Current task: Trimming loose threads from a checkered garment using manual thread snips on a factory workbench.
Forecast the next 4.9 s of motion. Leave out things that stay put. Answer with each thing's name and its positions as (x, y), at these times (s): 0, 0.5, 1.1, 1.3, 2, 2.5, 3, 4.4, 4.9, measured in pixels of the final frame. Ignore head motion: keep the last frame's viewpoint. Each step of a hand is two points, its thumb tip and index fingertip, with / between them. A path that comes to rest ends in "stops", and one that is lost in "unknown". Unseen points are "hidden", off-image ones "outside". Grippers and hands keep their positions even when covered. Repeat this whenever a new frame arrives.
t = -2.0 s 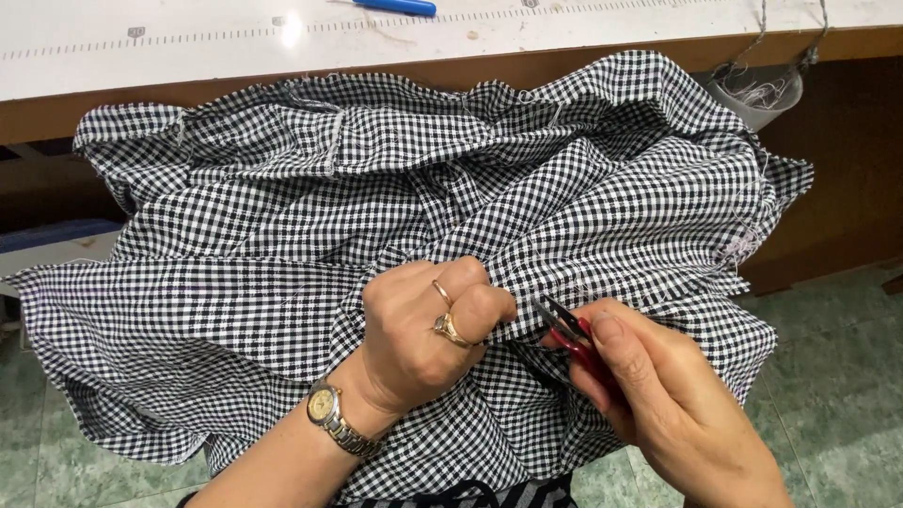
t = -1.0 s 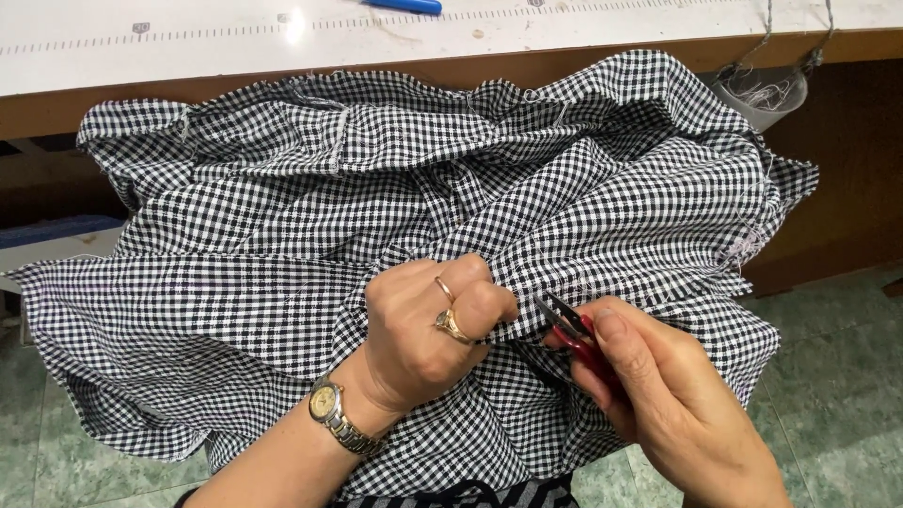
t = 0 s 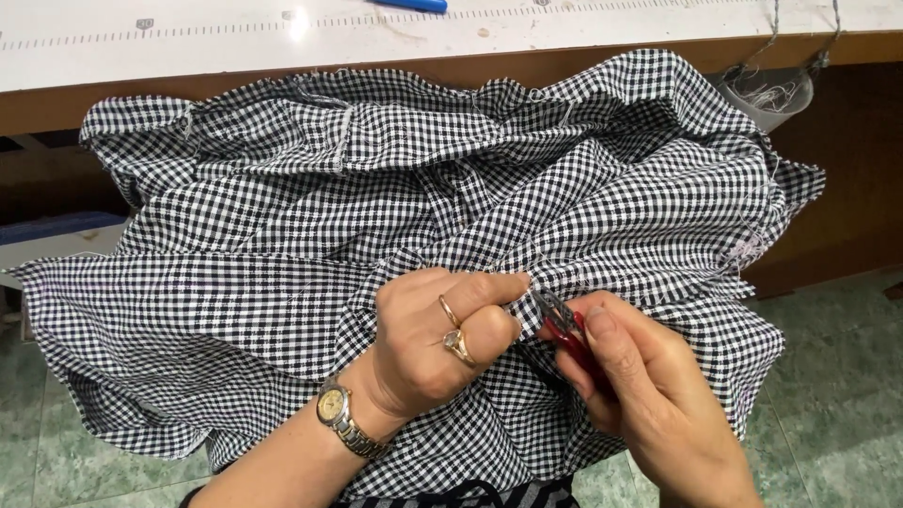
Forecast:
black and white checkered garment: (426, 250) (424, 251) (422, 251) (422, 253) (417, 253) (412, 252) (413, 248) (440, 223) (414, 239)
red-handled thread snips: (569, 332) (563, 333) (564, 331) (563, 334) (692, 317) (551, 315) (583, 286) (803, 271) (887, 209)
left hand: (503, 295)/(491, 336) (509, 298)/(487, 337) (506, 296)/(488, 333) (505, 300)/(487, 338) (469, 272)/(482, 319) (474, 294)/(466, 322) (449, 280)/(451, 332) (530, 211)/(545, 193) (541, 237)/(472, 281)
right hand: (593, 309)/(551, 335) (571, 312)/(541, 338) (575, 307)/(540, 339) (572, 310)/(540, 345) (658, 317)/(612, 350) (498, 335)/(476, 293) (525, 288)/(529, 292) (730, 256)/(716, 246) (826, 200)/(806, 165)

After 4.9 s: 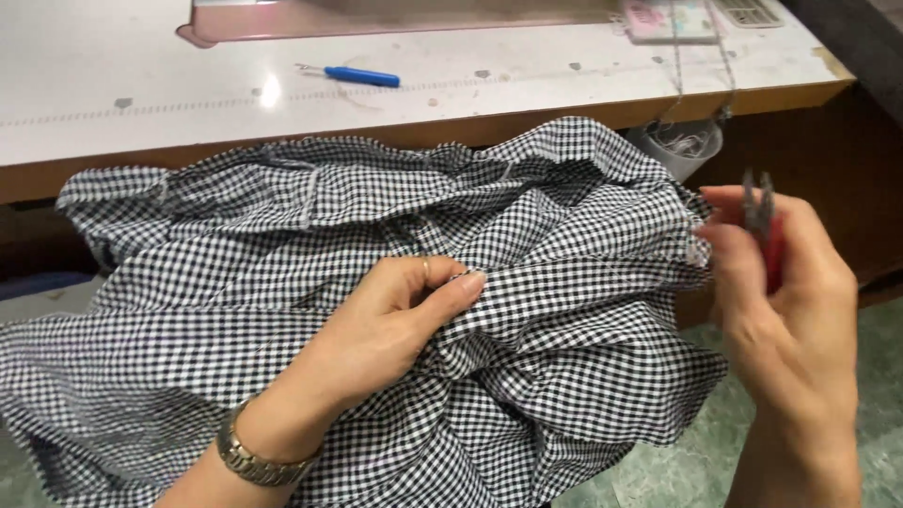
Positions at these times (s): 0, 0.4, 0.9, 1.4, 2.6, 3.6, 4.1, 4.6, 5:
red-handled thread snips: (763, 237) (566, 327) (548, 334) (543, 332) (680, 315) (555, 342) (544, 346) stops
left hand: (487, 274)/(428, 317) (481, 277)/(437, 328) (475, 271)/(435, 325) (474, 272)/(432, 323) (474, 267)/(423, 320) (506, 309)/(503, 322) (498, 285)/(500, 315) stops
right hand: (717, 232)/(701, 203) (520, 316)/(527, 302) (522, 348)/(506, 294) (518, 347)/(502, 295) (606, 292)/(620, 313) (572, 320)/(516, 354) (562, 323)/(509, 367) stops

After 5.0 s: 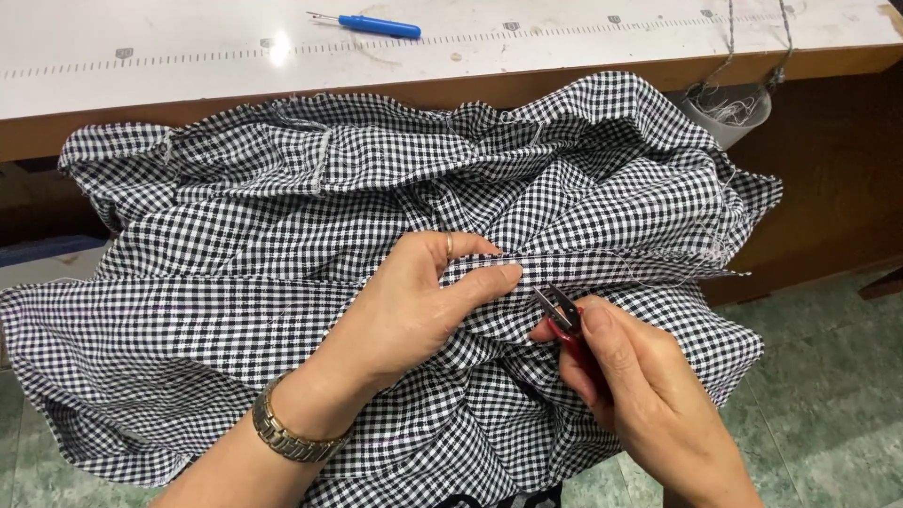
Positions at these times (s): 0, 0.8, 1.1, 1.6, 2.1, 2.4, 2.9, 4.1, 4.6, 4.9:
black and white checkered garment: (395, 261) (397, 261) (398, 261) (399, 261) (399, 263) (399, 263) (396, 262) (401, 270) (402, 269) (416, 268)
red-handled thread snips: (569, 329) (567, 328) (567, 327) (566, 325) (568, 327) (564, 324) (656, 310) (753, 301) (774, 309) (708, 306)
left hand: (522, 264)/(517, 298) (524, 269)/(513, 301) (528, 270)/(518, 301) (529, 274)/(518, 300) (535, 278)/(524, 312) (535, 281)/(531, 306) (518, 255)/(507, 306) (532, 271)/(506, 287) (564, 296)/(557, 292) (526, 273)/(536, 331)
right hand: (589, 306)/(531, 351) (589, 305)/(532, 354) (589, 305)/(530, 348) (591, 304)/(530, 341) (585, 309)/(535, 332) (569, 308)/(535, 332) (597, 305)/(582, 302) (678, 284)/(689, 269) (709, 296)/(702, 282) (703, 321)/(658, 279)

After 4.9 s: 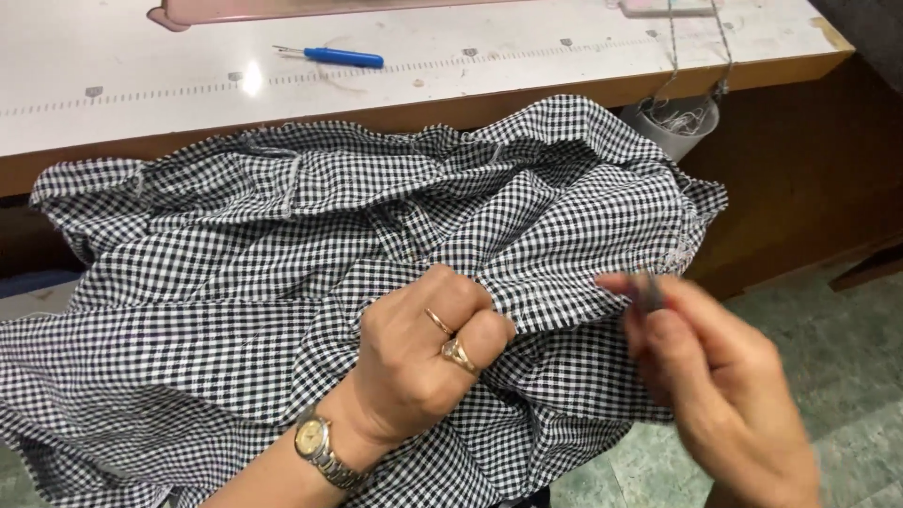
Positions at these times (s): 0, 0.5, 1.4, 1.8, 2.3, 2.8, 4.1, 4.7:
red-handled thread snips: (650, 303) (566, 329) (625, 295) (584, 314) (645, 320) (580, 355) (569, 355) (570, 354)
left hand: (475, 281)/(487, 336) (469, 293)/(478, 342) (459, 300)/(470, 353) (465, 308)/(469, 357) (502, 297)/(515, 327) (509, 318)/(510, 344) (488, 312)/(500, 348) (489, 316)/(499, 347)
right hand: (645, 317)/(606, 281) (553, 339)/(531, 289) (585, 299)/(571, 270) (557, 306)/(542, 306) (662, 283)/(604, 295) (598, 339)/(564, 365) (587, 340)/(564, 387) (587, 339)/(562, 382)

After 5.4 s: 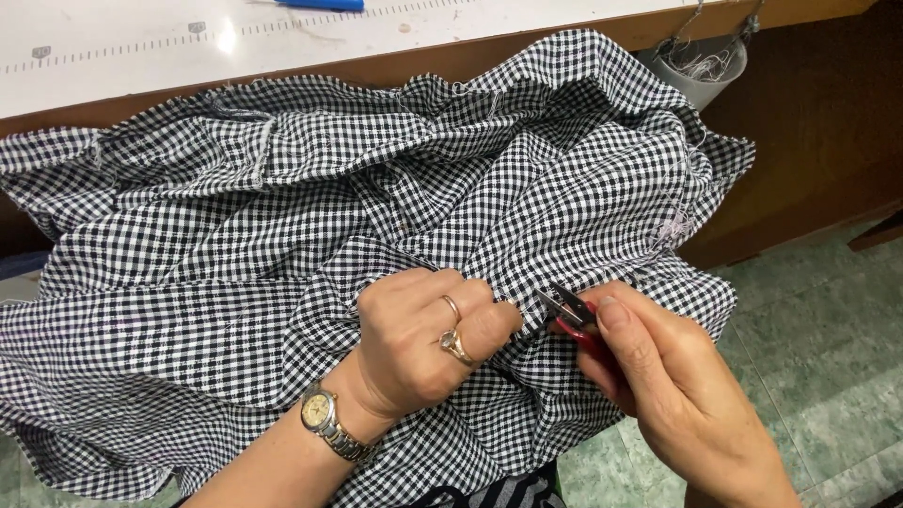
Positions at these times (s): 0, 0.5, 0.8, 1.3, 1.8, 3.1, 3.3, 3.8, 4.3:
red-handled thread snips: (578, 322) (571, 320) (562, 322) (566, 325) (692, 332) (669, 249) (735, 214) (724, 227) (554, 281)
left hand: (496, 284)/(495, 325) (499, 299)/(502, 333) (507, 302)/(495, 340) (502, 304)/(491, 340) (467, 269)/(476, 321) (470, 273)/(471, 324) stops
right hand: (603, 306)/(564, 328) (598, 304)/(560, 330) (574, 306)/(564, 350) (577, 302)/(539, 341) (608, 313)/(609, 337) (590, 247)/(593, 236) (657, 205)/(665, 220) (646, 224)/(634, 202) (541, 297)/(515, 292)

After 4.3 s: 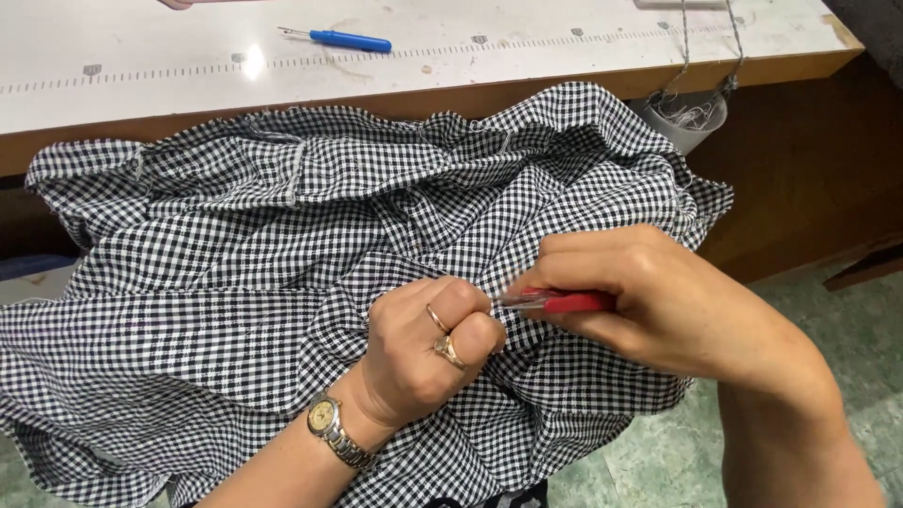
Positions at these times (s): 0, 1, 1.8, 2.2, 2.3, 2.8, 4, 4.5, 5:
red-handled thread snips: (562, 301) (763, 183) (754, 225) (700, 303) (689, 304) (682, 285) (565, 321) (561, 320) (558, 301)
left hand: (482, 293)/(480, 335) (468, 288)/(480, 341) (478, 291)/(506, 325) (507, 300)/(521, 313) (502, 309)/(530, 296) (529, 269)/(527, 259) (513, 255)/(497, 305) (513, 257)/(494, 308) (513, 260)/(505, 309)
right hand: (550, 315)/(527, 309) (699, 205)/(714, 223) (694, 238)/(683, 219) (629, 332)/(621, 264) (624, 326)/(615, 264) (630, 292)/(642, 293) (582, 317)/(579, 367) (578, 318)/(584, 371) (533, 303)/(541, 293)

